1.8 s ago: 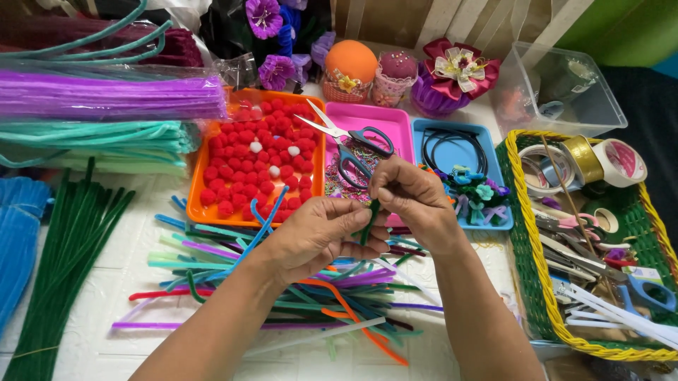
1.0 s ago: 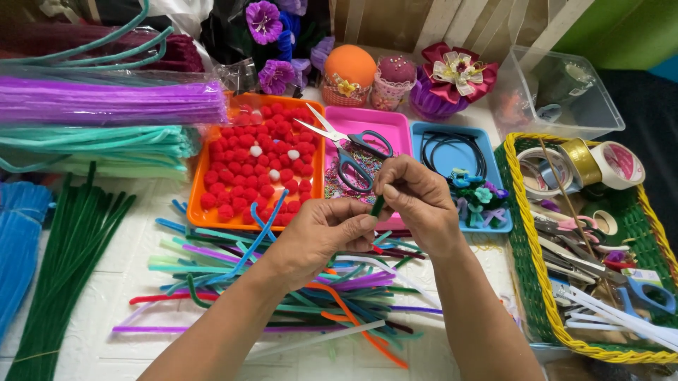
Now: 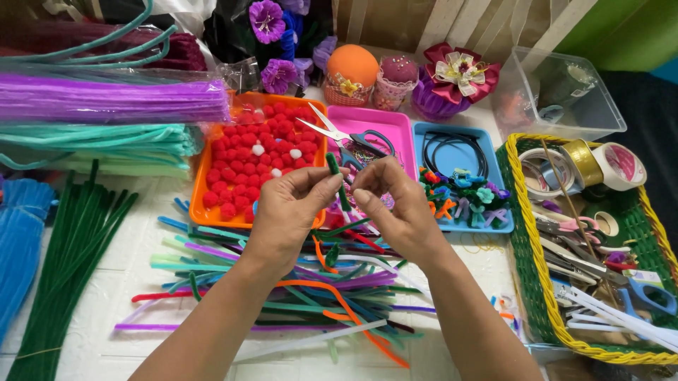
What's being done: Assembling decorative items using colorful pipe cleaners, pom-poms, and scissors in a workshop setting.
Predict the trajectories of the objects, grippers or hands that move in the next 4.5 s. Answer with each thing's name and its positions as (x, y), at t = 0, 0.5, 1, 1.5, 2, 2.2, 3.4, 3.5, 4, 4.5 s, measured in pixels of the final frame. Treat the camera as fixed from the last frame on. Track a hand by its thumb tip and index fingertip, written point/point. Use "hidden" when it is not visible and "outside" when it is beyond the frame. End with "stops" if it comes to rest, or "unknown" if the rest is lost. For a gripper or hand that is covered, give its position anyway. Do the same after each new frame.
short dark green pipe cleaner: (339, 182) (344, 180) (341, 184) (337, 191) (340, 197) (341, 198) (341, 193) (342, 192) (355, 195) (359, 201)
left hand: (340, 176)/(343, 169) (346, 186)/(343, 178) (340, 184)/(344, 180) (340, 187)/(340, 183) (342, 192)/(343, 190) (339, 194)/(344, 192) (344, 191)/(337, 184) (342, 190)/(338, 183) (357, 195)/(346, 192) (353, 190)/(364, 205)
right hand: (357, 190)/(354, 182) (343, 196)/(346, 199) (348, 202)/(347, 207) (354, 197)/(348, 197) (355, 210)/(356, 221) (357, 209)/(361, 221) (356, 199)/(346, 200) (355, 200)/(345, 196) (365, 198)/(360, 194) (368, 195)/(362, 202)

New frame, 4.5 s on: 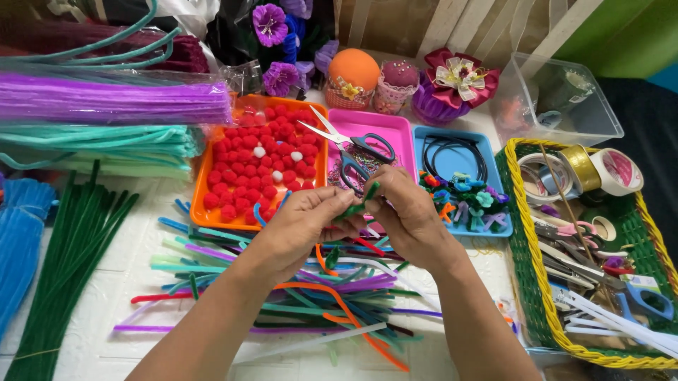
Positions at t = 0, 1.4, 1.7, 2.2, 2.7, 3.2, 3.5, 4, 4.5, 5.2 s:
short dark green pipe cleaner: (361, 203) (371, 212) (370, 196) (365, 188) (366, 194) (364, 201) (366, 202) (359, 194) (358, 201) (355, 196)
left hand: (356, 192)/(366, 208) (366, 217)/(372, 216) (363, 214)/(367, 219) (353, 203)/(363, 196) (354, 203)/(372, 176) (358, 200)/(361, 194) (371, 210)/(369, 200) (353, 199)/(355, 190) (351, 200)/(355, 194) (347, 194)/(356, 188)
right hand: (370, 197)/(364, 204) (376, 205)/(367, 210) (372, 202)/(380, 214) (371, 187)/(368, 196) (365, 198)/(366, 202) (370, 193)/(370, 203) (371, 197)/(373, 205) (369, 189)/(364, 202) (366, 191)/(367, 205) (364, 189)/(362, 201)

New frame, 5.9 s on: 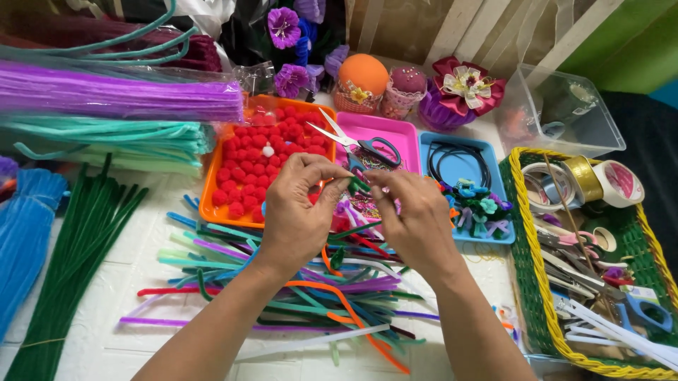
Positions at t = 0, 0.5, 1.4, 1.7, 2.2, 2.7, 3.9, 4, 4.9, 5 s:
short dark green pipe cleaner: (357, 183) (362, 187) (367, 194) (369, 202) (366, 198) (355, 194) (366, 204) (366, 209) (360, 183) (356, 179)
left hand: (345, 177)/(349, 175) (362, 189)/(367, 185) (365, 186)/(366, 173) (365, 194)/(369, 181) (366, 185)/(369, 175) (352, 181)/(355, 176) (373, 217)/(380, 212) (372, 219)/(380, 210) (363, 193)/(368, 184) (360, 190)/(367, 177)
right hand: (374, 185)/(365, 181) (373, 189)/(357, 203) (375, 187)/(368, 211) (377, 191)/(375, 221) (374, 188)/(368, 214) (364, 195)/(352, 211) (366, 206)/(366, 198) (369, 201)/(371, 202) (386, 181)/(369, 186) (377, 186)/(357, 194)

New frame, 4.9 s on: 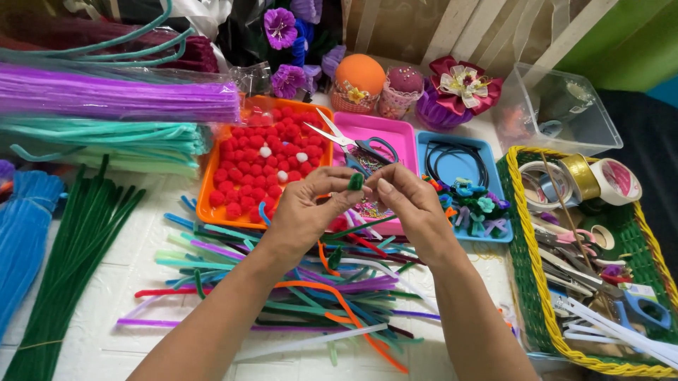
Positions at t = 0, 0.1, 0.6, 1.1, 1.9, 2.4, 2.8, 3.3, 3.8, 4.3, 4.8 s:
short dark green pipe cleaner: (356, 183) (352, 179) (354, 180) (356, 188) (332, 170) (329, 167) (330, 169) (344, 179) (347, 184) (333, 172) (341, 178)
left hand: (360, 193)/(364, 184) (356, 190)/(363, 177) (359, 189)/(364, 173) (367, 200)/(371, 183) (335, 167)/(336, 167) (332, 165)/(333, 163) (333, 166)/(334, 166) (349, 177)/(346, 176) (352, 185)/(351, 186) (336, 169)/(337, 173) (347, 182)/(347, 184)
right hand: (382, 180)/(366, 186) (373, 186)/(354, 194) (364, 193)/(349, 189) (368, 200)/(360, 199) (373, 183)/(359, 180) (364, 193)/(344, 180) (359, 193)/(342, 185) (356, 193)/(352, 196) (363, 195)/(359, 204) (368, 192)/(355, 185) (361, 193)/(351, 175)

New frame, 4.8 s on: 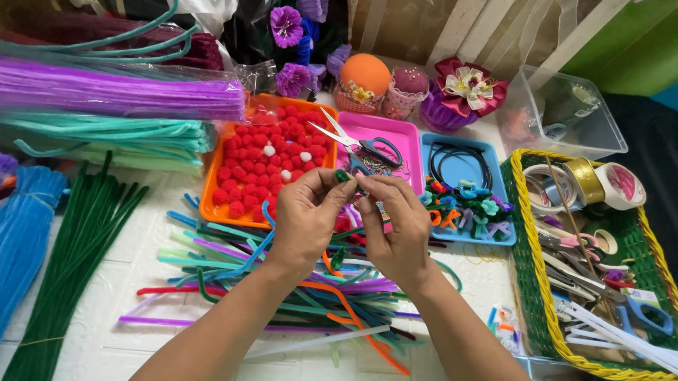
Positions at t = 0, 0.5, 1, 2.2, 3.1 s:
short dark green pipe cleaner: (346, 179) (358, 190) (355, 185) (358, 180) (377, 214)
left hand: (351, 183)/(351, 185) (367, 194)/(365, 191) (361, 182)/(362, 191) (367, 188)/(371, 185) (370, 219)/(375, 218)
right hand: (366, 195)/(357, 176) (376, 195)/(364, 206) (358, 208)/(356, 200) (373, 192)/(364, 201) (387, 204)/(382, 213)

